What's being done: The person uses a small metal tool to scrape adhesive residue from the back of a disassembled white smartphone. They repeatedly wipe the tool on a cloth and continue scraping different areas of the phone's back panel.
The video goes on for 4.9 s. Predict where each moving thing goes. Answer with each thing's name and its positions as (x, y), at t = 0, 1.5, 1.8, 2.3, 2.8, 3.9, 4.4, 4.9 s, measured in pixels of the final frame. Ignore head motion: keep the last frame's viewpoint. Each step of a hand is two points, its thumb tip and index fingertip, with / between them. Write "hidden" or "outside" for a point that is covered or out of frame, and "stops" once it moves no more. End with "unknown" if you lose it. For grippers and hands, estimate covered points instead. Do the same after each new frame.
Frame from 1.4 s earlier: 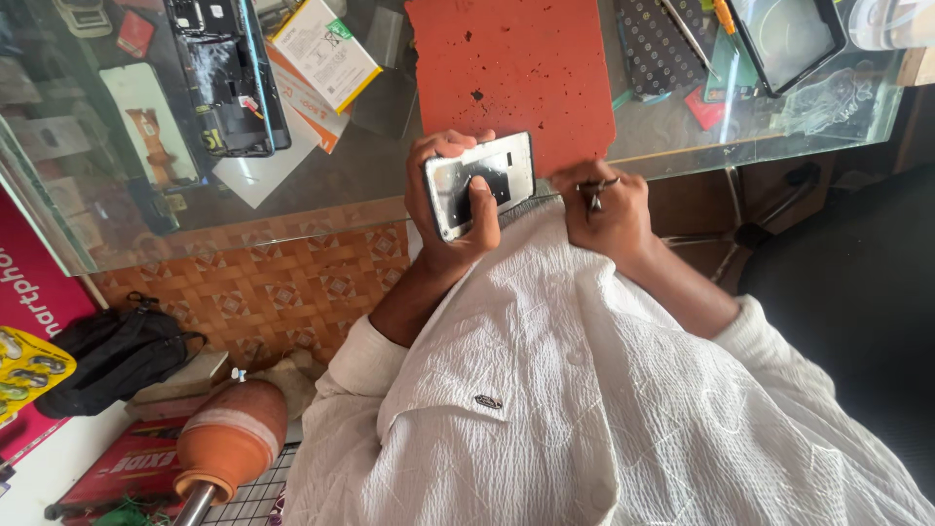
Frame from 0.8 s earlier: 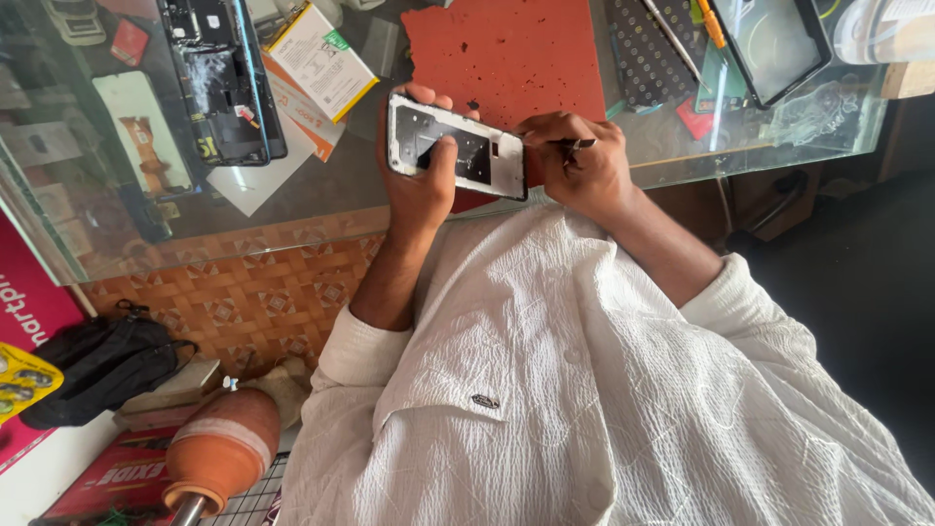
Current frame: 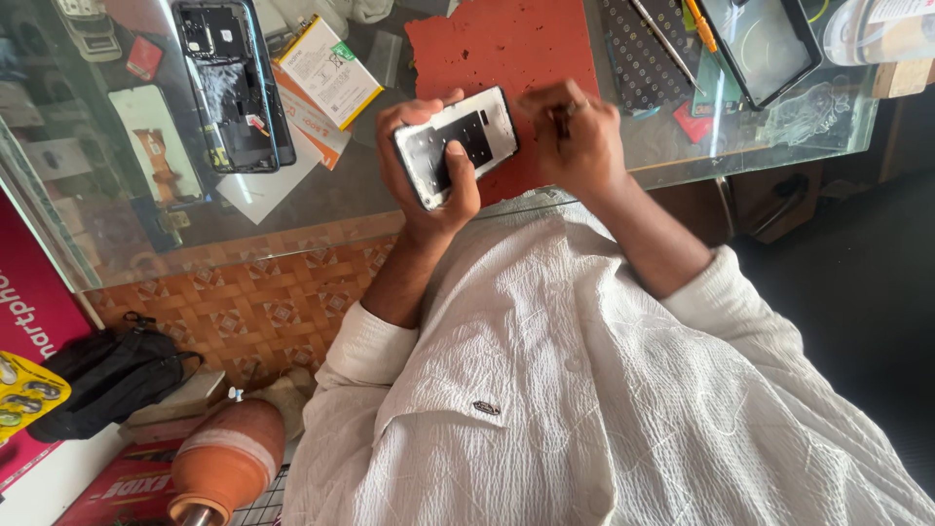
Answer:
white disassembled smartphone: (456, 146) (443, 137) (440, 135) (445, 137) (454, 135) (440, 143) (455, 141) (469, 122)
metal tweezers: (562, 115) (550, 93) (513, 104) (531, 99) (561, 89) (485, 125) (581, 134) (638, 93)
left hand: (455, 139)/(429, 109) (435, 133)/(403, 92) (438, 130)/(408, 91) (440, 134)/(410, 93) (453, 135)/(426, 103) (450, 132)/(425, 93) (458, 135)/(434, 97) (455, 77)/(436, 49)
right hand: (546, 107)/(539, 103) (532, 84)/(527, 93) (502, 96)/(497, 101) (509, 89)/(506, 93) (549, 92)/(545, 83) (467, 114)/(461, 114) (557, 135)/(552, 135) (626, 88)/(638, 68)

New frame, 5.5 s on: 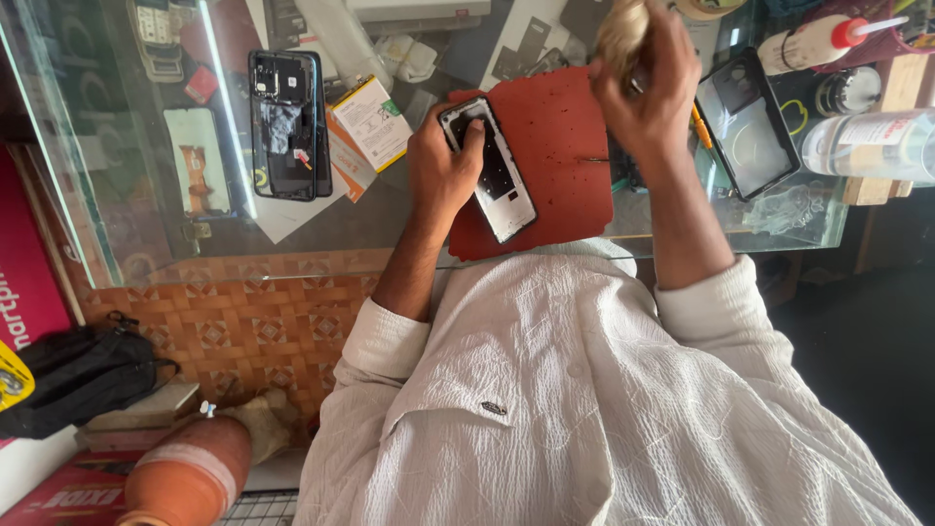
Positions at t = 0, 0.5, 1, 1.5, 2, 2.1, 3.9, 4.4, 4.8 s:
small grimy needle-tip bottle: (622, 37) (558, 145) (561, 143) (611, 256) (583, 264) (584, 262) hidden (626, 22) (626, 22)
left hand: (475, 124)/(468, 113) (478, 125)/(467, 109) (477, 126)/(467, 112) (475, 120)/(466, 105) (462, 120)/(453, 106) (462, 120)/(452, 103) (493, 134)/(488, 123) stops
right hand: (605, 61)/(634, 7) (550, 161)/(561, 118) (553, 160)/(565, 119) (599, 268)/(610, 230) (574, 280)/(582, 239) (577, 276)/(586, 236) (891, 63)/(904, 52) unknown

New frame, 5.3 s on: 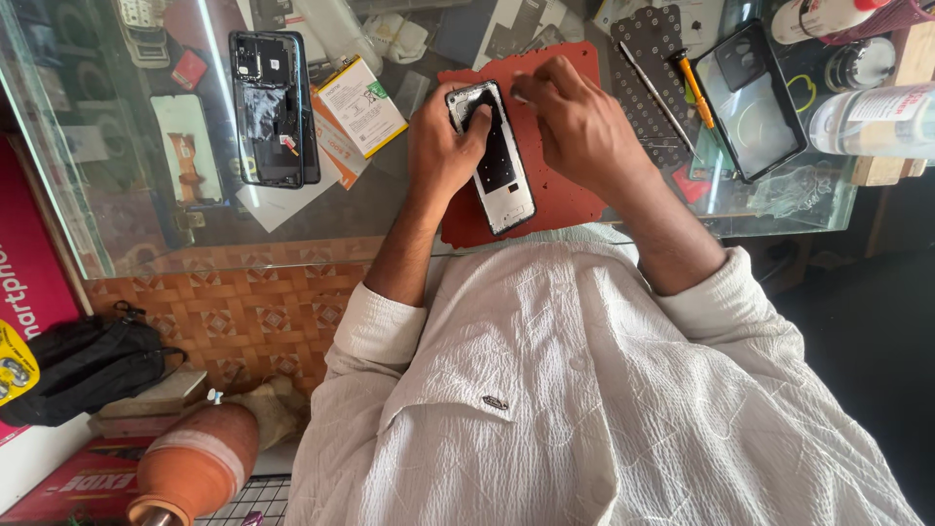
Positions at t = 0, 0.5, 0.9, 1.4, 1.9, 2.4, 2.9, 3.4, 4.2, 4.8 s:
blue-handled metal scraper: (523, 99) (502, 87) (495, 92) (503, 94) (510, 136) (603, 164) (573, 151) (548, 110) (549, 126) (534, 137)
right hand: (540, 105)/(526, 83) (517, 98)/(505, 87) (512, 105)/(501, 89) (522, 121)/(508, 107) (531, 160)/(516, 146) (595, 176)/(586, 163) (561, 129)/(540, 116) (512, 89)/(515, 92) (525, 125)/(534, 118) (509, 125)/(519, 117)

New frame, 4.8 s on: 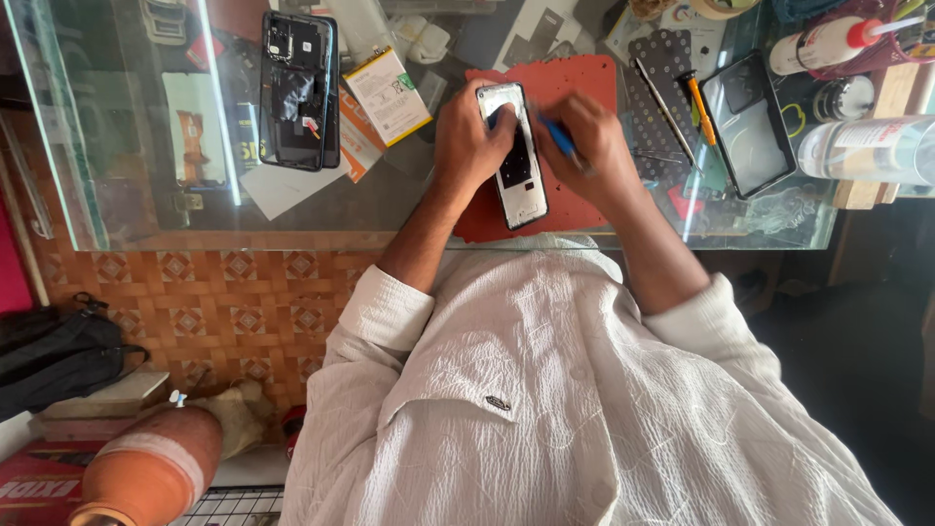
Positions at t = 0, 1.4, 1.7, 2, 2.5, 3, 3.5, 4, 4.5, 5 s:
white disassembled smartphone: (511, 155) (524, 154) (522, 152) (527, 140) (512, 129) (512, 148) (501, 148) stops
blue-handled metal scraper: (560, 139) hidden hidden (651, 73) (688, 237) (682, 261) (677, 285) (572, 119) (559, 108) (560, 122)
black mobile phone: hidden hidden outside (582, 53) (647, 244) hidden hidden hidden hidden hidden
left hand: (510, 104)/(502, 91) (523, 117)/(509, 88) (519, 116)/(509, 87) (518, 106)/(507, 74) (499, 97)/(488, 71) (504, 111)/(496, 90) stops

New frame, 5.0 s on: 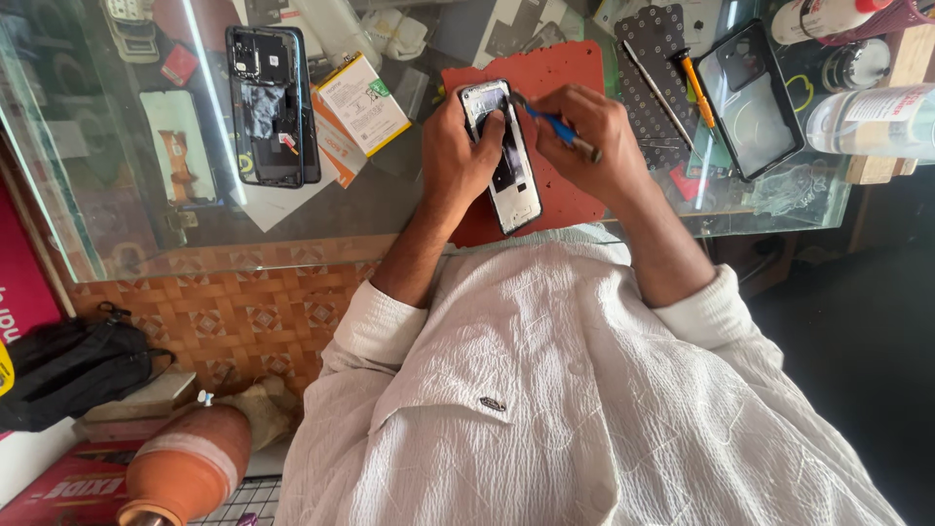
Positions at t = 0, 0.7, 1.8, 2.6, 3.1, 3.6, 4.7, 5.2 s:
blue-handled metal scraper: (557, 127) (558, 175) (546, 133) (570, 200) (558, 165) (562, 173) (546, 143) (547, 150)
right hand: (543, 139)/(542, 126) (536, 174)/(537, 155) (532, 132)/(532, 112) (557, 196)/(549, 179) (539, 161)/(536, 138) (549, 167)/(541, 146) (529, 134)/(529, 106) (535, 149)/(531, 119)

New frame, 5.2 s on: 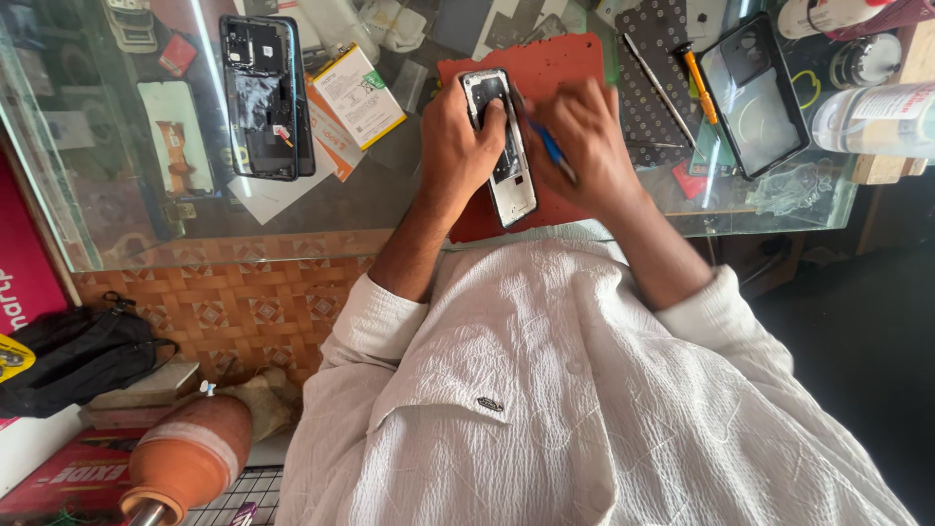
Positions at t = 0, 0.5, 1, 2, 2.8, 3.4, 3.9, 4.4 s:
blue-handled metal scraper: (549, 145) (570, 142) (548, 115) (592, 210) (599, 201) (604, 216) (617, 215) (625, 189)
left hand: (497, 101)/(490, 96) (496, 99)/(488, 93) (494, 100)/(491, 80) (508, 100)/(499, 85) (510, 100)/(501, 81) (511, 100)/(501, 88) (508, 98)/(496, 83) (504, 138)/(465, 111)
right hand: (537, 143)/(533, 112) (558, 143)/(555, 117) (526, 111)/(521, 83) (569, 199)/(571, 197) (582, 201)/(580, 183) (586, 213)/(580, 200) (602, 211)/(595, 192) (615, 191)/(614, 158)

